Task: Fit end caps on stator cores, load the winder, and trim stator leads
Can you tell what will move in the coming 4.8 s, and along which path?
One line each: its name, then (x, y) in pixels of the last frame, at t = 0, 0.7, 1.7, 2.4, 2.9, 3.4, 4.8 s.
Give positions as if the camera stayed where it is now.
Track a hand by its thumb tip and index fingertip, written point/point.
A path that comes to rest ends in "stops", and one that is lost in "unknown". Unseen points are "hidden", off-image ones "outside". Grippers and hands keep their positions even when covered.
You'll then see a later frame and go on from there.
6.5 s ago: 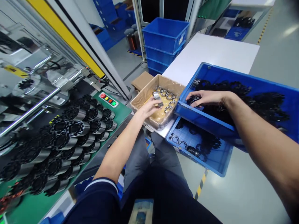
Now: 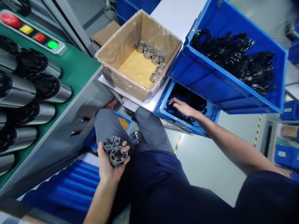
steel stator core: (111, 144) (113, 160) (95, 169) (82, 173) (82, 173) (98, 172) outside
steel stator core: (119, 156) (118, 179) hidden hidden hidden hidden (43, 205)
black plastic end cap: hidden hidden (104, 165) (99, 164) (98, 164) (110, 168) outside
black plastic end cap: hidden hidden (127, 178) (116, 182) (118, 182) (124, 183) (101, 174)
left hand: (103, 142)/(119, 139) (97, 161)/(123, 150) (117, 189)/(101, 148) (108, 197)/(89, 151) (107, 193)/(91, 150) outside/(104, 148) unknown
right hand: (167, 108)/(167, 104) (172, 112)/(170, 111) (115, 178)/(95, 153) (109, 188)/(86, 172) (111, 189)/(93, 167) (115, 188)/(103, 170) (106, 200)/(93, 183)

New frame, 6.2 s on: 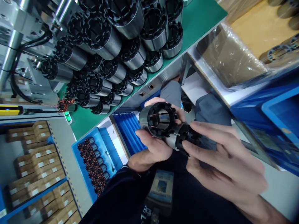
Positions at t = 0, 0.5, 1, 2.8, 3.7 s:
steel stator core: (156, 119) (170, 118) (61, 79) hidden hidden
steel stator core: (174, 137) (178, 142) hidden hidden hidden
black plastic end cap: (162, 119) (179, 116) (52, 79) hidden hidden
left hand: (128, 126)/(164, 96) (163, 119)/(177, 107) (88, 93)/(53, 55) (228, 63)/(265, 0) outside

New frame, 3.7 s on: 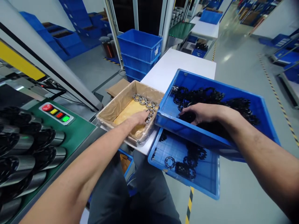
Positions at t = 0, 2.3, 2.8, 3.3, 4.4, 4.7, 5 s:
right hand: (189, 125)/(179, 117) outside outside outside outside outside outside

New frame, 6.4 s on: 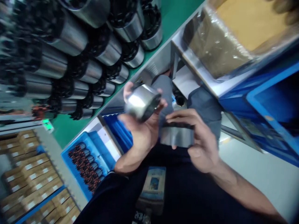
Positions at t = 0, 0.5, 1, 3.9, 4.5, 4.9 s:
steel stator core: (143, 103) (179, 113) (181, 114) (172, 115) (157, 97) (152, 106)
steel stator core: (178, 136) (183, 129) (182, 131) (172, 141) (170, 126) (169, 129)
black plastic end cap: hidden hidden hidden (183, 115) (162, 97) (157, 106)
black plastic end cap: hidden hidden hidden (205, 137) (205, 131) (182, 129)
left hand: (129, 97)/(138, 90) (170, 104)/(184, 110) (175, 107)/(188, 115) (164, 115)/(181, 111) (129, 99)/(172, 83) (114, 124)/(161, 85)
right hand: (179, 152)/(167, 124) (227, 115)/(225, 105) (284, 128)/(296, 121) (180, 133)/(190, 99) (204, 133)/(211, 114) (187, 128)/(191, 116)

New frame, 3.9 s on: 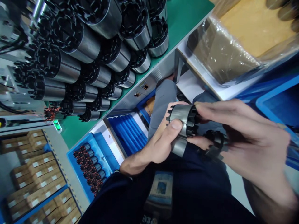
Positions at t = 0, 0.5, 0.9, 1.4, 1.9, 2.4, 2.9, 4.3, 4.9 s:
steel stator core: (180, 119) (165, 102) (160, 110) (147, 111) (142, 119) (145, 120) (150, 112) outside outside
steel stator core: (179, 146) (178, 131) (176, 134) (164, 130) (160, 137) (158, 140) (159, 137) hidden hidden
black plastic end cap: (192, 121) (170, 103) (165, 110) (150, 110) (146, 119) (150, 120) (157, 111) outside outside
black plastic end cap: (215, 144) (214, 138) (190, 135) (178, 131) (176, 138) (176, 140) (173, 136) hidden hidden
left hand: (172, 120)/(188, 116) (140, 104)/(180, 89) (124, 127)/(169, 90) (109, 129)/(151, 98) (99, 144)/(147, 105) (114, 122)/(156, 104) (130, 113)/(160, 113) unknown
right hand: (188, 138)/(199, 105) (213, 139)/(221, 121) (195, 134)/(200, 122) (180, 147)/(183, 119) (175, 153)/(179, 125) (177, 153)/(184, 127) (171, 148)/(175, 123) (173, 148)/(168, 137) (165, 161)/(156, 151)

